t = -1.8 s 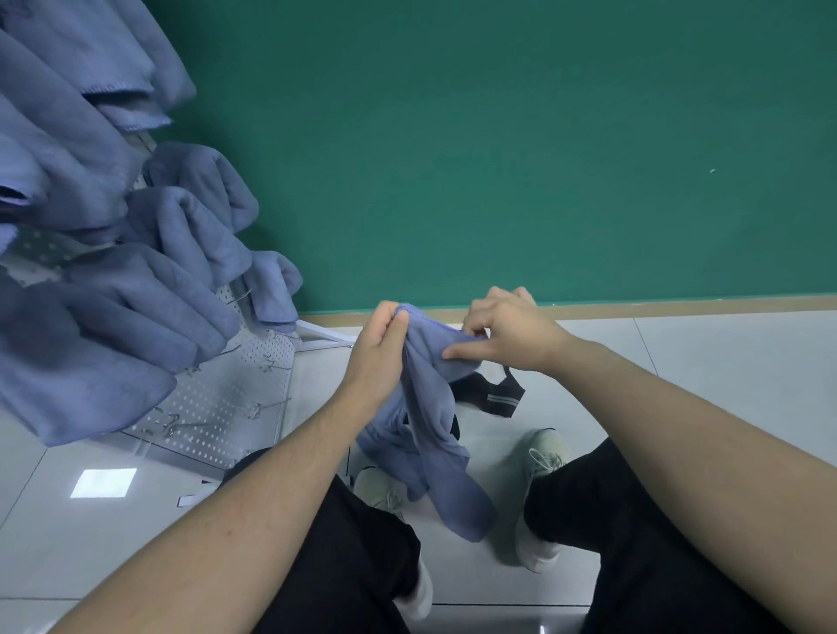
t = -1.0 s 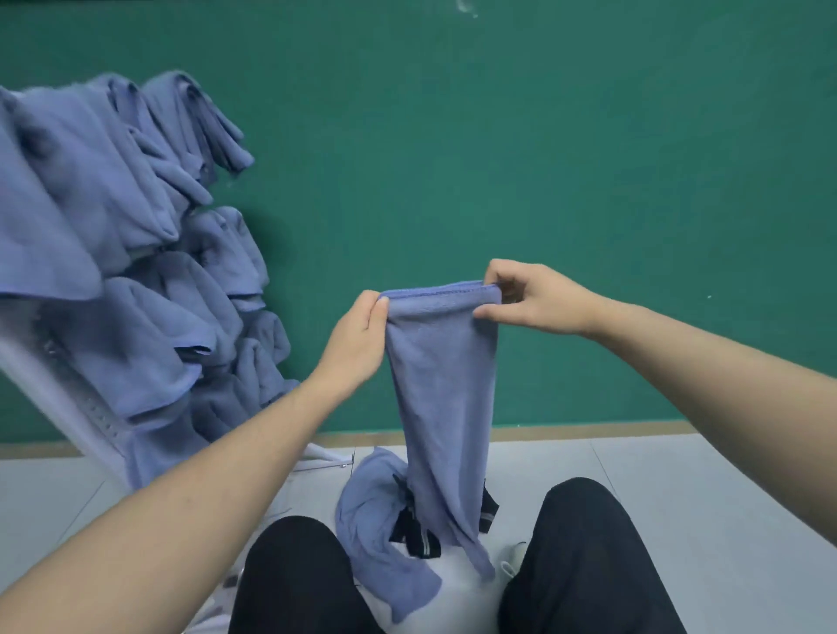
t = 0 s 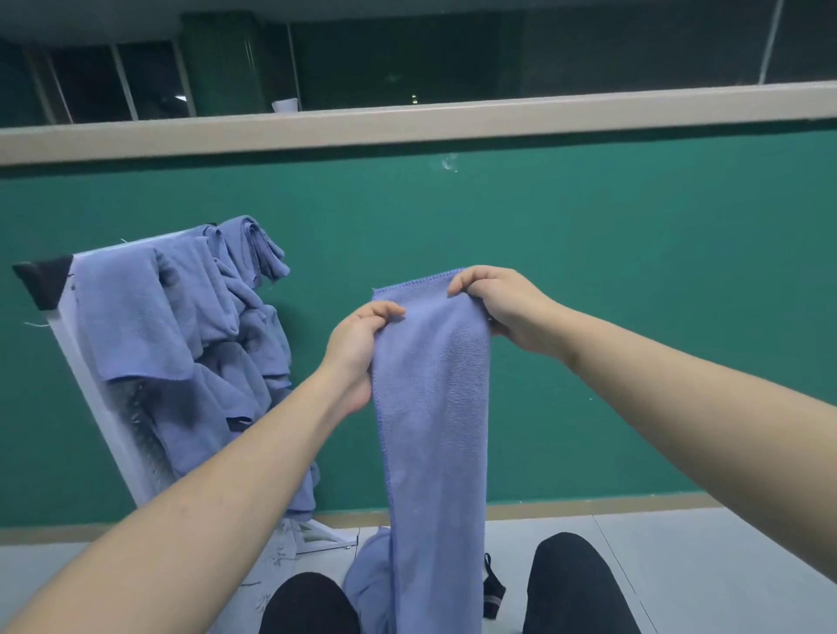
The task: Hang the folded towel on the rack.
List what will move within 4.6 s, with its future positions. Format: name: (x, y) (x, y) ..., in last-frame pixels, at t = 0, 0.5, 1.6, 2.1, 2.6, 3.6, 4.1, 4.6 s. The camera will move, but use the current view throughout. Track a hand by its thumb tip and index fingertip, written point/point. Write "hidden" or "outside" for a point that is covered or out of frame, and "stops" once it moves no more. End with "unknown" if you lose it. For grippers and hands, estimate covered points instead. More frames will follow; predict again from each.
blue towel: (434, 438) (447, 440) (458, 468) (431, 438) (479, 452) (478, 443) (430, 459) (443, 470)
left hand: (387, 325)/(406, 313) (408, 324)/(388, 279) (415, 341)/(436, 324) (403, 330)/(367, 295) (434, 362)/(424, 323) (422, 361)/(424, 333) (417, 353)/(422, 335) (418, 382)/(424, 359)
right hand: (477, 297)/(449, 296) (451, 340)/(443, 286) (481, 313)/(456, 300) (450, 342)/(433, 307) (461, 316)/(444, 307) (474, 329)/(457, 322) (477, 364)/(458, 323) (487, 375)/(466, 367)

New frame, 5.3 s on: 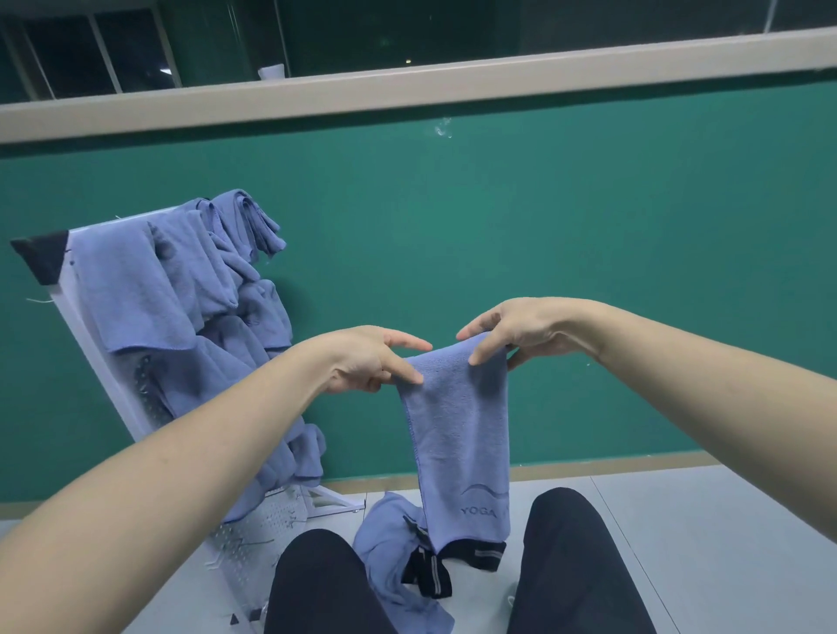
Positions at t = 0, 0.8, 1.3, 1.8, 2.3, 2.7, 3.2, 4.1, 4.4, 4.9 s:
blue towel: (460, 438) (442, 412) (432, 419) (443, 393) (442, 429) (439, 409) (415, 417) (393, 428) (384, 429) (356, 450)
left hand: (421, 382)/(435, 356) (407, 331)/(412, 326) (393, 352)/(401, 350) (397, 304)/(398, 316) (407, 335)/(393, 335) (414, 335)/(405, 336) (405, 332)/(404, 320) (393, 383)/(384, 366) (383, 408)/(387, 409) (356, 417)/(348, 412)
right hand: (474, 365)/(459, 347) (474, 328)/(465, 309) (466, 336)/(468, 335) (473, 292)/(461, 305) (443, 336)/(462, 333) (426, 325)/(439, 322) (440, 343)/(401, 324) (381, 361)/(401, 355) (379, 364)/(390, 365) (359, 422)/(358, 431)

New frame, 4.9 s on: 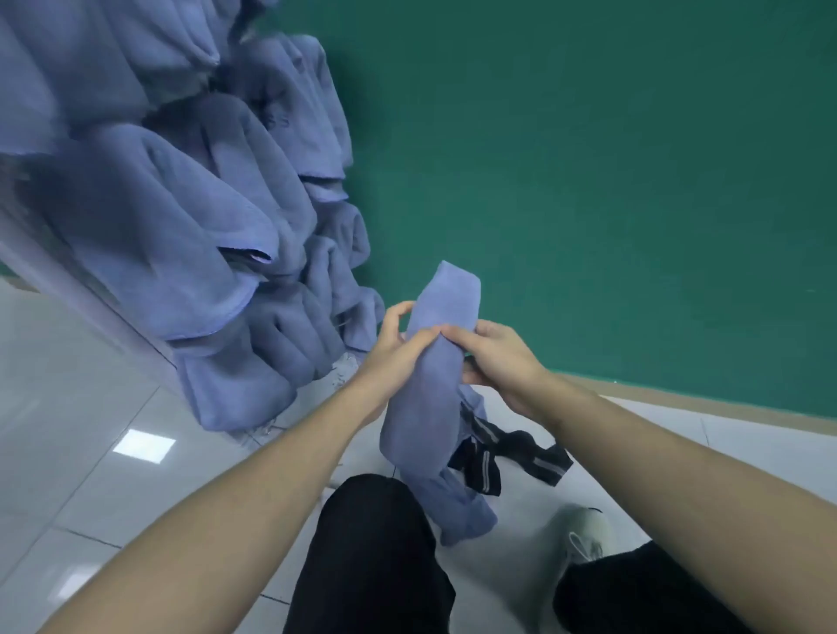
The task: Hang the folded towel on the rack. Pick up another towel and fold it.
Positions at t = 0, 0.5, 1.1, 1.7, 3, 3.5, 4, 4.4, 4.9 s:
blue towel: (432, 370) (383, 359) (373, 366) (380, 354) (352, 368) (346, 351) (344, 347) (336, 364) (336, 364)
left hand: (439, 323)/(426, 307) (369, 347)/(379, 343) (352, 332)/(357, 321) (356, 322)/(364, 315) unknown
right hand: (442, 329)/(437, 339) (396, 313)/(411, 295) (384, 342)/(371, 320) (389, 323)/(381, 306) (345, 337)/(339, 317) (349, 346)/(352, 340) (372, 356)/(364, 347) (462, 367)/(454, 365) (480, 417)/(473, 413)

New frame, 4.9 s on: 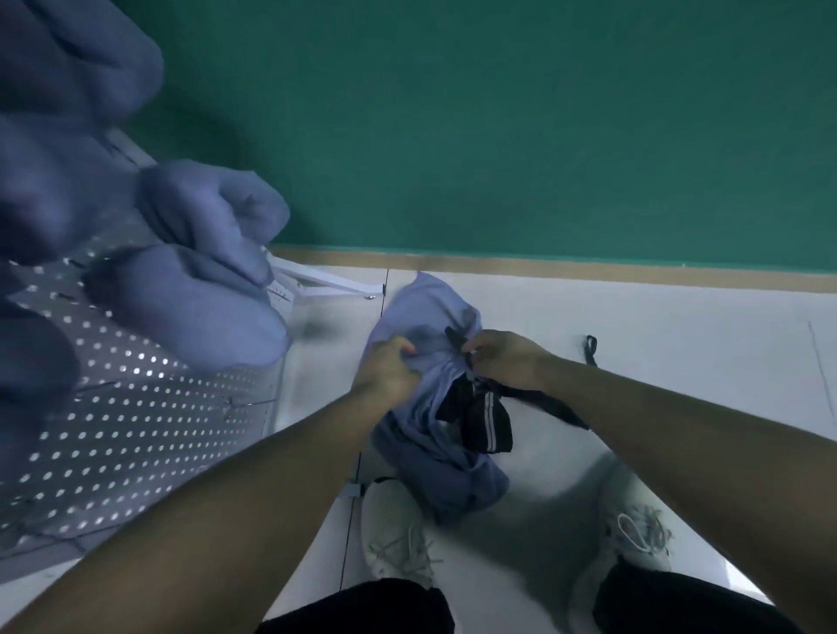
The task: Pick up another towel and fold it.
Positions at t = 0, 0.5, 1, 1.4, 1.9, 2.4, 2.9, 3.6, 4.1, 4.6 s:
blue towel: (428, 399) (427, 391) (428, 412) (431, 420) (431, 368) (411, 384) (407, 383) (448, 468) hidden hidden
black brace with gray-striped straps: (497, 403) (513, 383) (520, 386) (517, 386) (507, 401) (508, 405) (506, 409) (628, 557) stops
left hand: (411, 370)/(409, 352) (446, 382)/(436, 363) (406, 366)/(409, 363) (404, 347)/(400, 352) (394, 331)/(406, 306) (450, 349)/(419, 369) (407, 316)/(401, 328) (434, 347)/(442, 311) unknown
right hand: (476, 364)/(464, 356) (472, 406)/(456, 372) (501, 398)/(509, 385) (516, 386)/(513, 366) (479, 345)/(478, 327) (522, 367)/(510, 365) (494, 354)/(491, 334) (564, 416)/(563, 385) unknown

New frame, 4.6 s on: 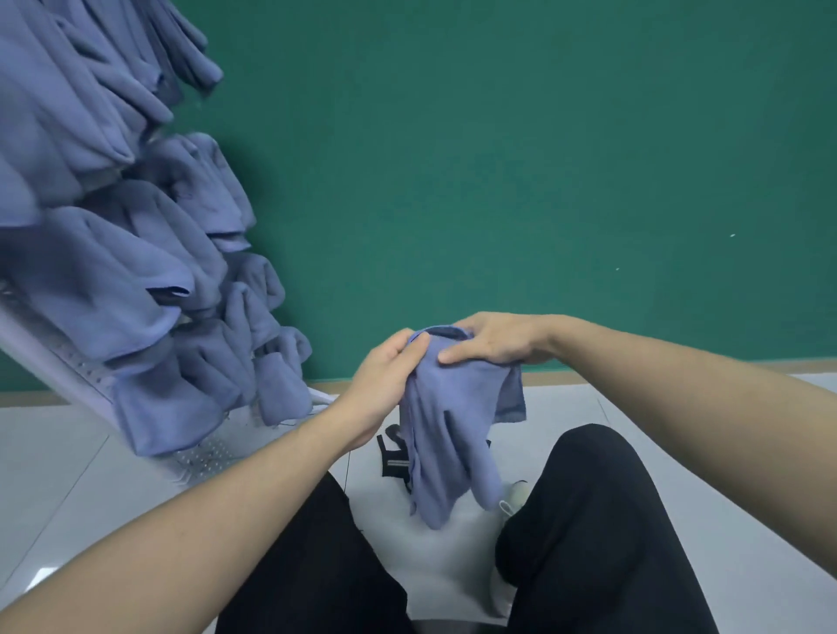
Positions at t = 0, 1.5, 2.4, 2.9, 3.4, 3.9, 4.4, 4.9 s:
blue towel: (451, 412) (472, 380) (431, 406) (456, 419) (451, 420) (451, 396) (417, 379) (456, 354)
left hand: (426, 338)/(440, 350) (370, 257)/(368, 264) (426, 248)/(434, 245) (426, 261)/(442, 257) (432, 251)/(459, 249) (413, 235)/(424, 243) (361, 226)/(372, 242) (357, 212)/(367, 213)
right hand: (434, 360)/(436, 365) (491, 254)/(519, 252) (454, 266)/(440, 257) (448, 264)/(447, 266) (436, 240)/(439, 247) (453, 268)/(481, 265) (497, 261)/(516, 257) (502, 183)/(479, 166)

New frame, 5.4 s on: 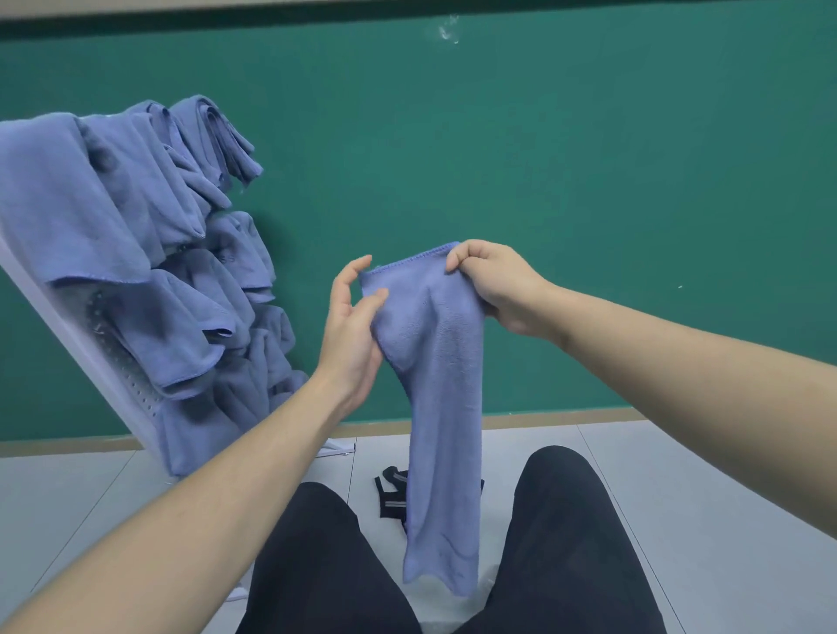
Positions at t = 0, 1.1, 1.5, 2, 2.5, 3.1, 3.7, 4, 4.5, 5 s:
blue towel: (442, 399) (435, 396) (468, 364) (425, 395) (460, 378) (419, 392) (448, 401) (442, 404) (450, 424) (442, 421)
left hand: (388, 294)/(376, 257) (394, 291)/(382, 272) (444, 334)/(429, 291) (410, 311)/(401, 289) (417, 312)/(419, 313) (410, 320)/(407, 297) (406, 340)/(409, 329) (415, 345)/(418, 326) (414, 382)/(432, 364) (412, 364)/(390, 372)
right hand: (475, 274)/(449, 271) (452, 301)/(440, 289) (463, 288)/(451, 278) (458, 336)/(435, 284) (476, 313)/(451, 301) (452, 332)/(441, 312) (461, 307)/(450, 299) (463, 317)/(454, 330) (475, 372)/(462, 359) (468, 351)/(467, 361)

